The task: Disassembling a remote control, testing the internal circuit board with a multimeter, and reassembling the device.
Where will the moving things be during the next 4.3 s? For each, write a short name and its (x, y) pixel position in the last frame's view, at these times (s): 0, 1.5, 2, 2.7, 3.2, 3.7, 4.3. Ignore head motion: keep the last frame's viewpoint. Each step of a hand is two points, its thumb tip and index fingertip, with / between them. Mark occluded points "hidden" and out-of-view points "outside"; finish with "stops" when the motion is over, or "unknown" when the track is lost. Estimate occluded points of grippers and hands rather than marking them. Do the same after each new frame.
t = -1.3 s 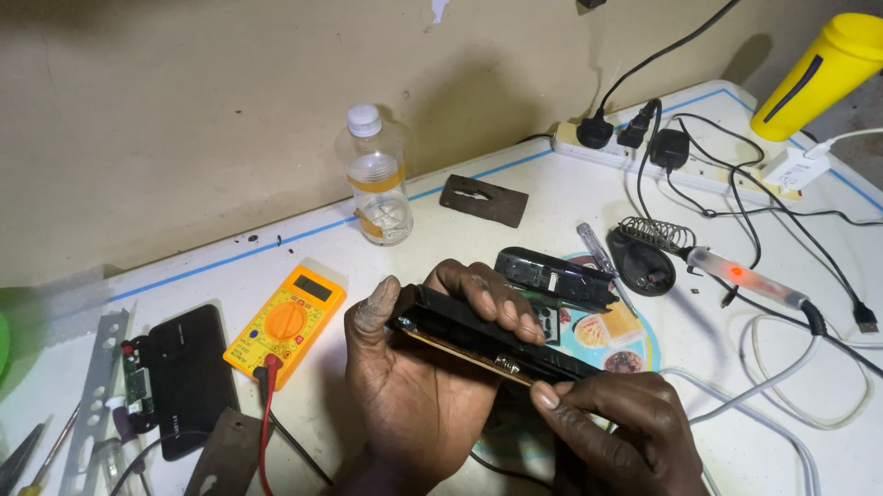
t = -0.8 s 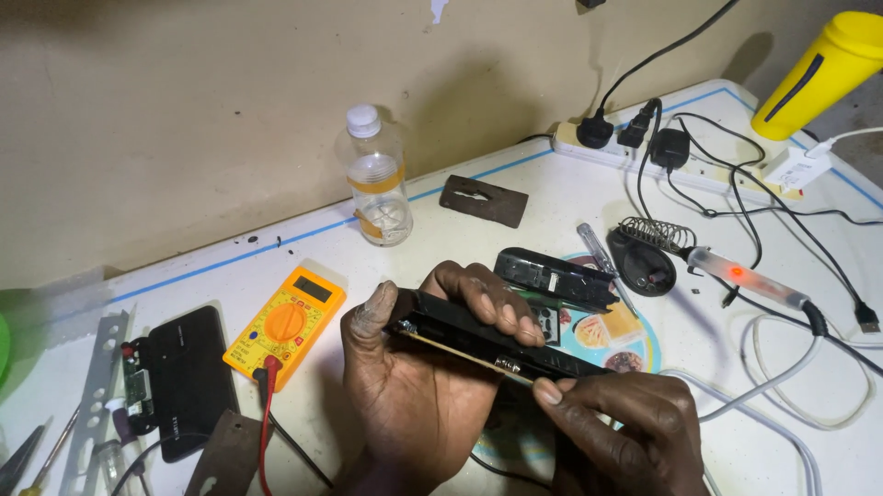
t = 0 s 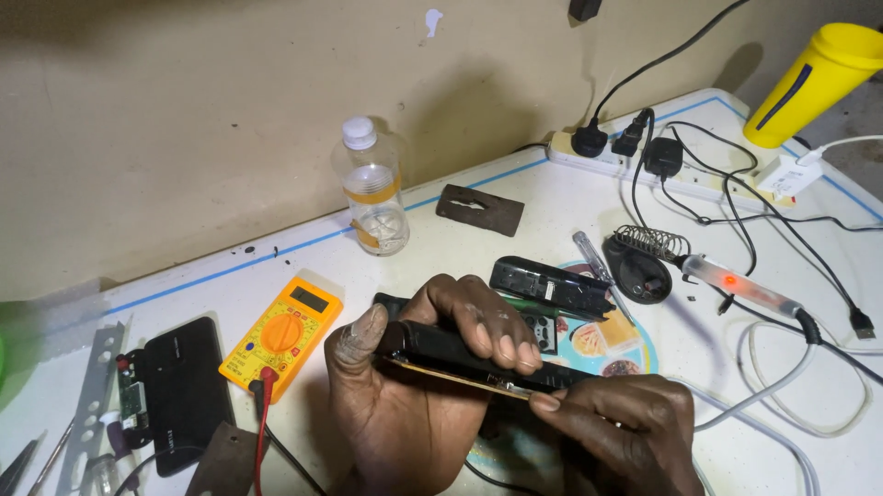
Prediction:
black remote back casing: (486, 361) (465, 365) (475, 339) (495, 363) (496, 353) (489, 341) (429, 376)
green and orange circuit board: (466, 382) (466, 333) (542, 324) (543, 326) (542, 328) (540, 331) (475, 329)
left hand: (376, 313)/(474, 354) (387, 241)/(448, 264) (523, 341)/(509, 310) (520, 348)/(516, 319) (531, 358)/(508, 318) (492, 369)/(502, 303) (297, 231)/(388, 263)
right hand: (556, 420)/(540, 399) (513, 400)/(491, 344) (591, 353)/(535, 325) (597, 359)/(544, 338) (594, 364)/(541, 336) (591, 363)/(543, 339) (522, 423)/(500, 349)

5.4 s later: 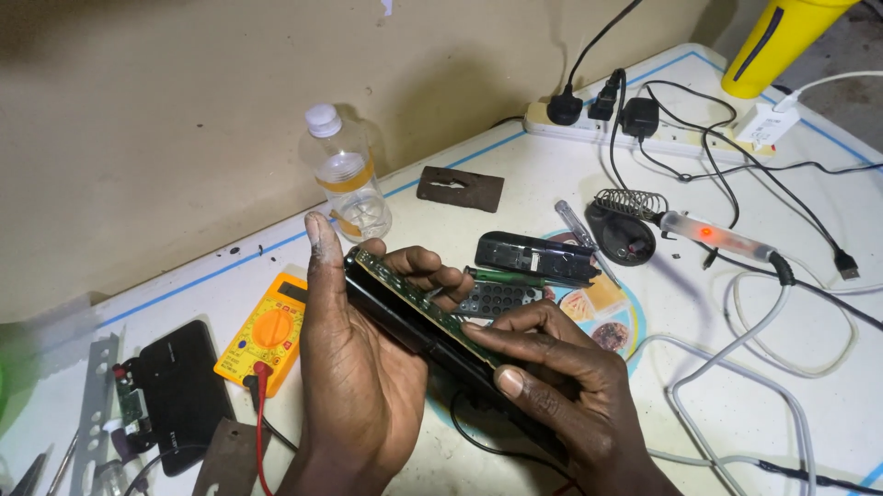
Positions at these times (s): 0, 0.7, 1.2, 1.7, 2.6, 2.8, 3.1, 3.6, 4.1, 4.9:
black remote back casing: (444, 354) (447, 355) (449, 359) (439, 365) (453, 343) (449, 347) (444, 343) (439, 327) (444, 324) (438, 329)
green and orange circuit board: (433, 316) (436, 319) (438, 323) (435, 325) (457, 311) (455, 311) (454, 317) (440, 303) (445, 298) (437, 299)
left hand: (303, 233)/(379, 249) (313, 235)/(382, 244) (317, 239)/(379, 248) (395, 265)/(395, 244) (449, 266)/(446, 231) (447, 263)/(450, 225) (428, 258)/(417, 224) (410, 257)/(407, 232) (405, 245)/(413, 241) (390, 244)/(411, 228)
right hand: (503, 377)/(474, 327) (508, 382)/(475, 332) (506, 386)/(475, 334) (492, 390)/(472, 336) (476, 368)/(487, 296) (478, 365)/(490, 290) (474, 379)/(481, 300) (494, 368)/(476, 315) (507, 359)/(484, 307) (500, 373)/(478, 314)

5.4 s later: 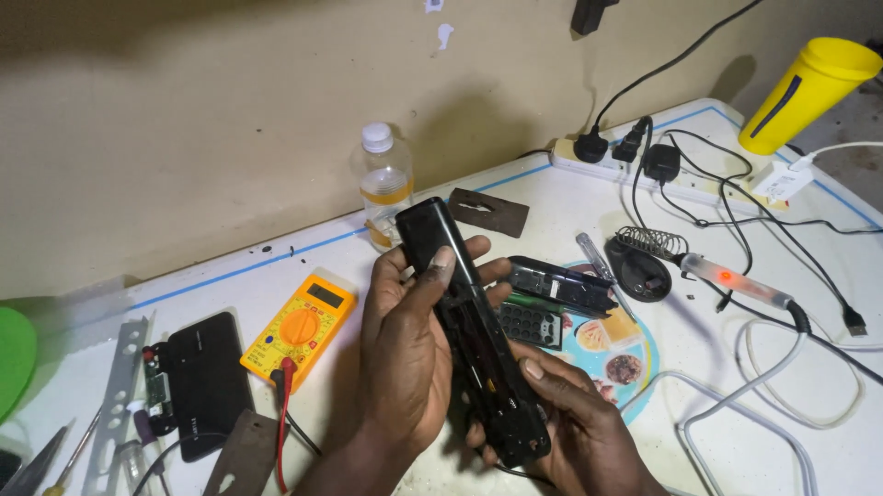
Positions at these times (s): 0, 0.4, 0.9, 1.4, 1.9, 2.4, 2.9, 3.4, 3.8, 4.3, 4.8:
black remote back casing: (475, 331) (475, 346) (477, 350) (477, 349) (479, 345) (481, 346) (471, 339) (479, 355) (486, 364) (495, 366) (504, 376)
green and orange circuit board: (476, 350) (477, 360) (478, 358) (480, 356) (481, 353) (484, 354) (471, 349) (480, 362) (487, 370) (496, 371) (510, 389)
clear tester screwdriver: (600, 269) (600, 269) (600, 269) (600, 269) (600, 269) (600, 269) (600, 269) (600, 269) (601, 270) (615, 254) (615, 388)
left hand: (447, 258)/(442, 241) (445, 258)/(439, 246) (411, 248)/(449, 253) (392, 248)/(457, 238) (395, 242)/(456, 231) (395, 247)/(456, 227) (427, 255)/(457, 236) (457, 271)/(470, 252) (467, 277)/(491, 250) (450, 254)/(504, 260) (470, 270)/(503, 282)
right hand: (525, 365)/(474, 338) (528, 381)/(473, 354) (530, 384)/(475, 353) (532, 381)/(482, 343) (537, 390)/(487, 333) (541, 387)/(488, 337) (524, 375)/(484, 351) (613, 325)/(611, 282) (631, 321)/(620, 292) (618, 307)/(627, 266) (529, 362)/(548, 358)

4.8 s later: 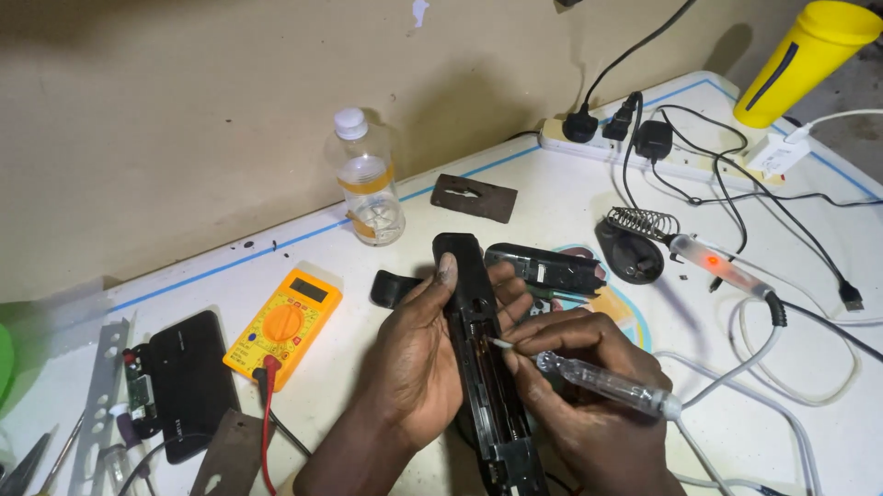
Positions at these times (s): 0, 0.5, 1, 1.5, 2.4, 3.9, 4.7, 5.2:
black remote back casing: (487, 368) (494, 371) (498, 374) (492, 378) (463, 343) (462, 338) (457, 333) (455, 331)
green and orange circuit board: (494, 380) hidden hidden hidden (467, 351) (469, 346) (464, 345) (462, 343)
clear tester screwdriver: (596, 379) (595, 389) (589, 409) (578, 416) (526, 427) (526, 417) (523, 418) (518, 424)
left hand: (449, 260)/(485, 271) (465, 263)/(493, 270) (469, 270)/(482, 219) (465, 265)/(479, 234) (410, 253)/(425, 221) (415, 259)/(429, 232) (408, 250)/(430, 221) (407, 248)/(428, 223)
right hand: (510, 353)/(530, 349) (508, 355)/(519, 353) (509, 362)/(517, 362) (506, 376)/(506, 368) (434, 420)/(480, 335) (459, 400)/(486, 333) (451, 402)/(481, 337) (450, 401)/(478, 337)

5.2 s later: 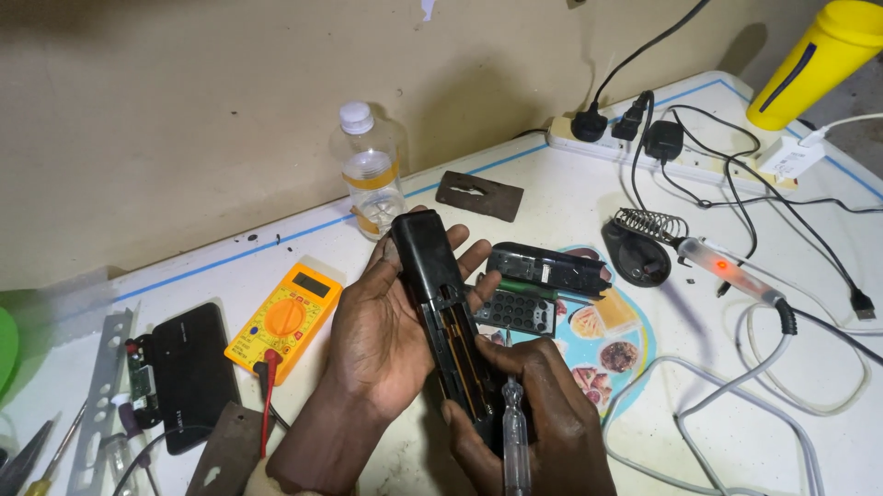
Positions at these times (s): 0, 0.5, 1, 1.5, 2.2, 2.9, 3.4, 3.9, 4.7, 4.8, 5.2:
black remote back casing: (454, 333) (453, 334) (442, 337) (442, 332) (422, 342) (428, 342) (435, 345) (436, 346) (428, 346) stops
green and orange circuit board: (461, 346) (459, 347) (463, 345) (467, 344) (435, 317) (434, 310) (444, 306) (445, 313) (438, 313) stops
clear tester screwdriver: (515, 433) (513, 433) (540, 403) (541, 409) (543, 430) (563, 433) (581, 429) (582, 435) (552, 455) stops
left hand: (407, 248)/(429, 223) (393, 237)/(436, 220) (379, 226)/(407, 215) (376, 225)/(386, 211) (367, 239)/(375, 198) (360, 241)/(357, 216) (374, 242)/(365, 214) (381, 239)/(363, 215) stops
right hand: (447, 404)/(477, 340) (445, 406)/(477, 343) (476, 390)/(476, 339) (465, 388)/(463, 341) (479, 388)/(460, 344) (492, 381)/(471, 339) (505, 376)/(474, 337) (503, 380)/(476, 339) (488, 394)/(473, 342) stops

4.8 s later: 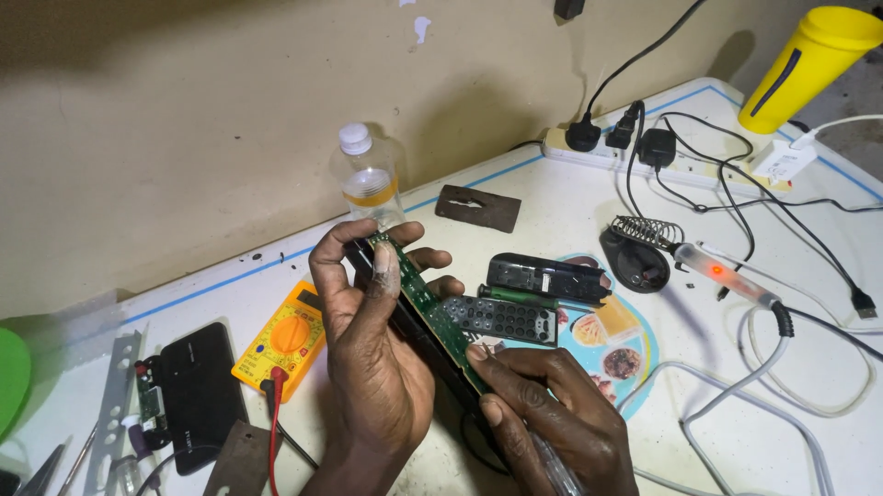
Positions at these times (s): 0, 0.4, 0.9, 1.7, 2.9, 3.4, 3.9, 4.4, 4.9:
black remote back casing: (432, 357) (432, 355) (430, 356) (425, 366) (416, 379) (463, 353) (484, 362) (497, 365) (497, 371)
green and orange circuit board: (441, 325) (440, 323) (436, 318) (433, 335) (422, 333) (462, 357) (492, 375) (504, 374) (503, 377)
clear tester screwdriver: (556, 464) (558, 462) (559, 462) (546, 466) (512, 470) (591, 441) (617, 391) (619, 395) (642, 399)
left hand: (388, 255)/(368, 233) (383, 255)/(369, 231) (374, 255)/(369, 228) (379, 256)/(373, 234) (364, 275)/(393, 221) (396, 246)/(405, 202) (432, 253)/(402, 219) (435, 253)/(413, 231) (441, 257)/(415, 236)
right hand: (492, 402)/(475, 351) (493, 404)/(474, 350) (490, 403)/(475, 348) (470, 413)/(460, 365) (464, 416)/(455, 369) (509, 394)/(484, 344) (538, 366)/(502, 348) (539, 413)/(522, 359) (569, 356)/(540, 334)

